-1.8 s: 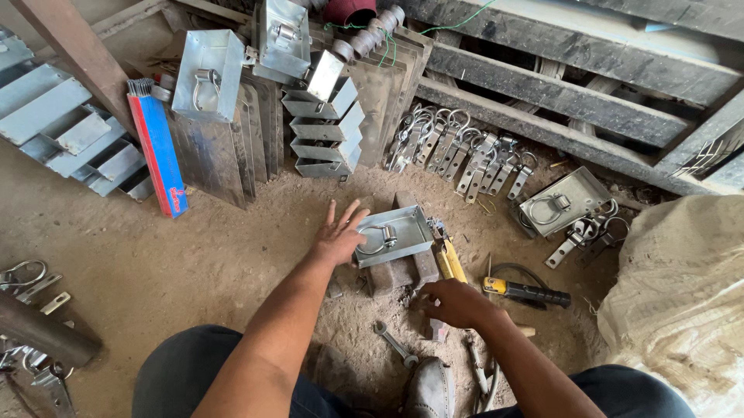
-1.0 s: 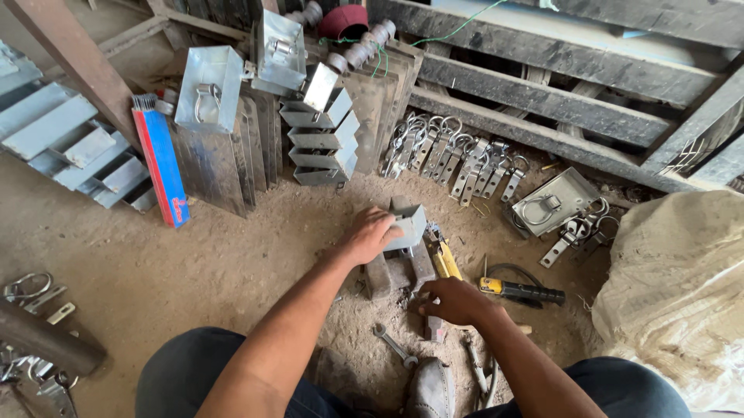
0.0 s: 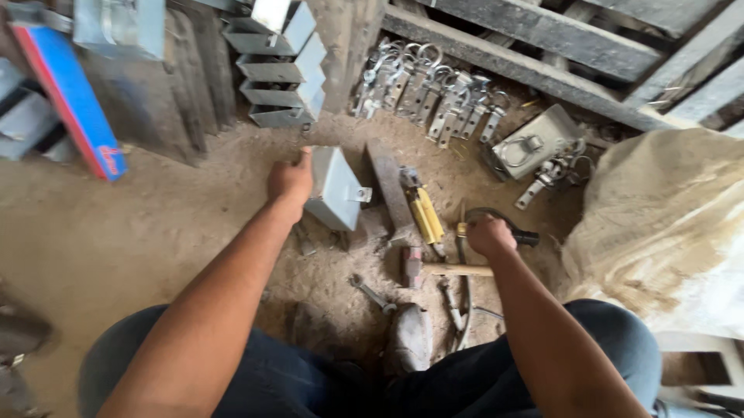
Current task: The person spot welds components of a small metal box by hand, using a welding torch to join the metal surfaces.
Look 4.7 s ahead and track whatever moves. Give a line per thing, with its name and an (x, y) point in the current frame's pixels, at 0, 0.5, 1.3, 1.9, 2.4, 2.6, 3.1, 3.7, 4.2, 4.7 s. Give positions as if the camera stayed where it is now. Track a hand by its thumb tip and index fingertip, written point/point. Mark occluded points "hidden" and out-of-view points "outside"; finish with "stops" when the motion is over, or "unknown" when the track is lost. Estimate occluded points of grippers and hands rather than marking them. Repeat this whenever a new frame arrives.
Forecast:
small galvanized metal box with latch tab: (334, 188) (327, 198) (339, 195) (340, 195) (334, 203) (334, 202) (337, 197) stops
yellow and black welding electrode holder: (500, 235) (492, 233) (460, 159) (334, 215) (374, 226) (382, 233) (355, 226) (331, 184) (329, 190) (334, 197)
left hand: (308, 149)/(301, 171) (287, 156)/(285, 181) (302, 159)/(308, 183) (313, 153)/(321, 191) (332, 168)/(316, 197) (324, 162)/(317, 190) (311, 149)/(319, 175) (326, 153)/(330, 177) (317, 149)/(322, 175) (319, 152)/(325, 173)
right hand: (467, 224)/(478, 221) (492, 249)/(494, 234) (503, 146)/(480, 149) (387, 244)/(414, 226) (399, 243)/(426, 227) (400, 247)/(426, 230) (386, 255)/(413, 231) (381, 233)/(407, 218) (380, 239)/(401, 221) (376, 244)/(400, 229)

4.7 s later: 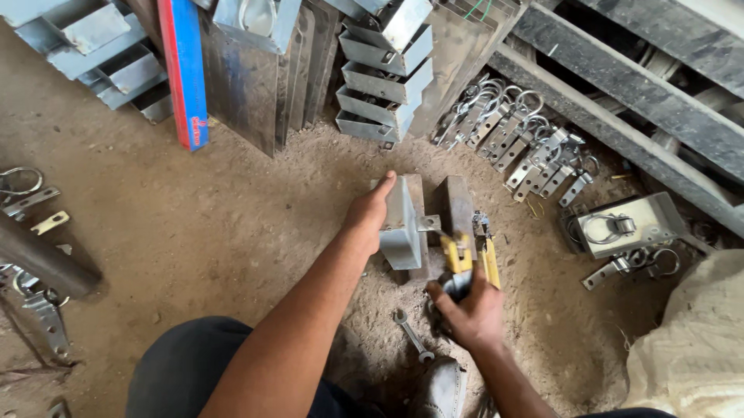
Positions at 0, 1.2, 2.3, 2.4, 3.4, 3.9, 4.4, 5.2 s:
right hand: (430, 286)/(456, 275) (428, 290)/(451, 280) (425, 289)/(452, 281) (427, 286)/(445, 276) (425, 288)/(452, 287) (437, 285)/(446, 280) (446, 283)/(460, 273) (426, 291)/(451, 279)

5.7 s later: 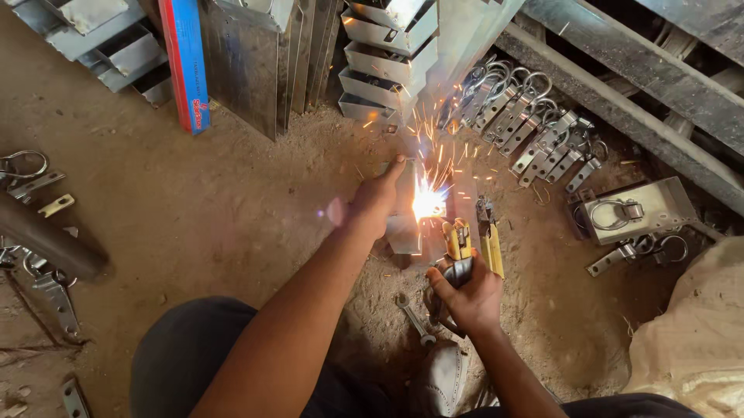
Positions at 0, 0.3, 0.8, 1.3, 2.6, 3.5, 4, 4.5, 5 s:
yellow and black welding electrode holder: (458, 262) (458, 266) (477, 267) (459, 268) (471, 275) (460, 270) (461, 272) (500, 261) (504, 257)
left hand: (401, 157)/(387, 181) (392, 219)/(398, 170) (397, 160)/(392, 187) (400, 161)/(396, 189) (405, 161)/(400, 190) (407, 163)/(405, 196) (420, 189)/(410, 167) (414, 166)/(397, 196) (363, 166)/(378, 189)
right hand: (430, 273)/(456, 263) (431, 274)/(452, 267) (451, 269)/(467, 263) (429, 275)/(454, 270) (464, 259)/(456, 263) (433, 282)/(452, 276) (438, 285)/(455, 275) (487, 250)/(490, 253) (495, 244)/(496, 247)

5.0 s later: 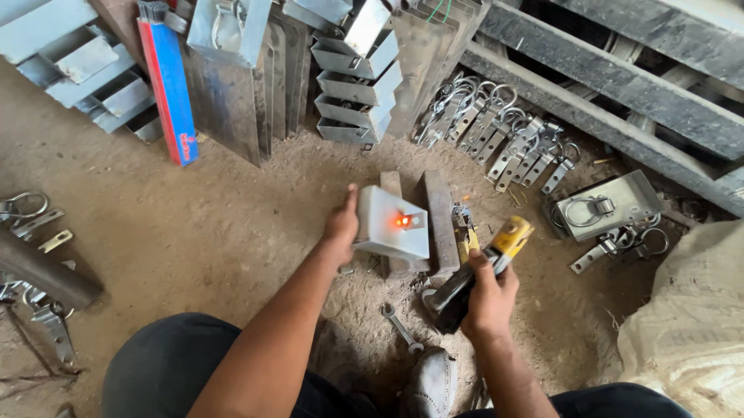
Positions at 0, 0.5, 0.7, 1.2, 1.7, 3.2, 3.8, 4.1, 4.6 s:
small galvanized metal box with latch tab: (391, 223) (380, 246) (379, 247) (380, 241) (379, 248) (377, 249) (376, 245) (392, 233) (400, 227)
yellow and black welding electrode holder: (486, 267) (433, 276) (415, 281) (406, 278) (410, 277) (416, 275) (425, 264) (444, 254) (444, 276)
left hand: (350, 186)/(366, 207) (332, 228)/(348, 238) (338, 239)/(352, 247) (347, 244)/(360, 246) (341, 246)/(354, 254) (340, 247)/(352, 254) (340, 245)/(350, 250) (339, 218)/(358, 229) (348, 210)/(356, 214)
right hand: (476, 254)/(479, 257) (415, 269)/(419, 271) (393, 277)/(402, 280) (385, 284)/(395, 279) (385, 279)/(397, 283) (391, 273)/(403, 273) (398, 263)/(409, 257) (415, 254)/(437, 236) (417, 276)/(439, 266)

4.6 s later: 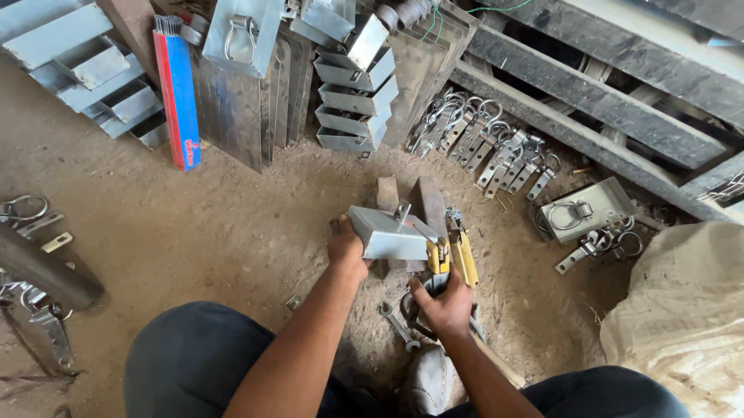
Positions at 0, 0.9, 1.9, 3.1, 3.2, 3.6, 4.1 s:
yellow and black welding electrode holder: (438, 279) (427, 269) hidden (426, 270) (425, 271) (424, 269) (455, 258)
right hand: (412, 280)/(433, 269) (402, 273)/(425, 269) (400, 273)/(420, 265) (400, 273)/(417, 267) (400, 275)/(417, 268) (400, 275)/(416, 268) (429, 254)/(445, 252)

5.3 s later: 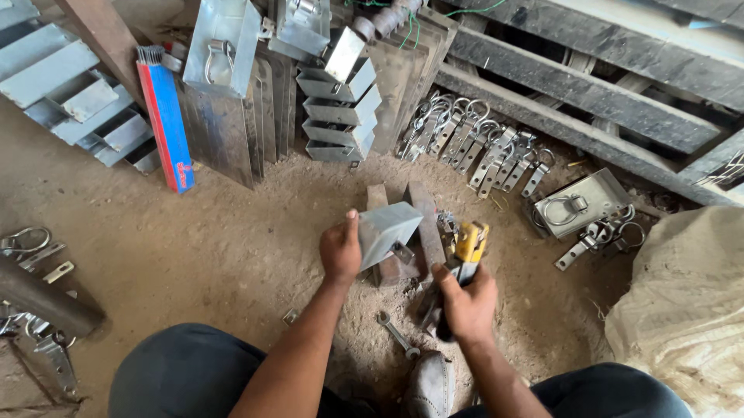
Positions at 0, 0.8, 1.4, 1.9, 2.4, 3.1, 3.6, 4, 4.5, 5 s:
yellow and black welding electrode holder: (459, 274) (430, 290) (431, 291) (429, 289) (424, 286) (443, 281) (432, 285) (431, 287) (431, 287) (447, 278)
right hand: (438, 270)/(451, 265) (410, 285)/(420, 287) (406, 286)/(424, 285) (404, 287)/(420, 293) (405, 295)/(420, 294) (421, 278)/(429, 280) (407, 286)/(424, 287) (407, 287)/(422, 292) (406, 286)/(417, 291) (425, 276)/(435, 278)

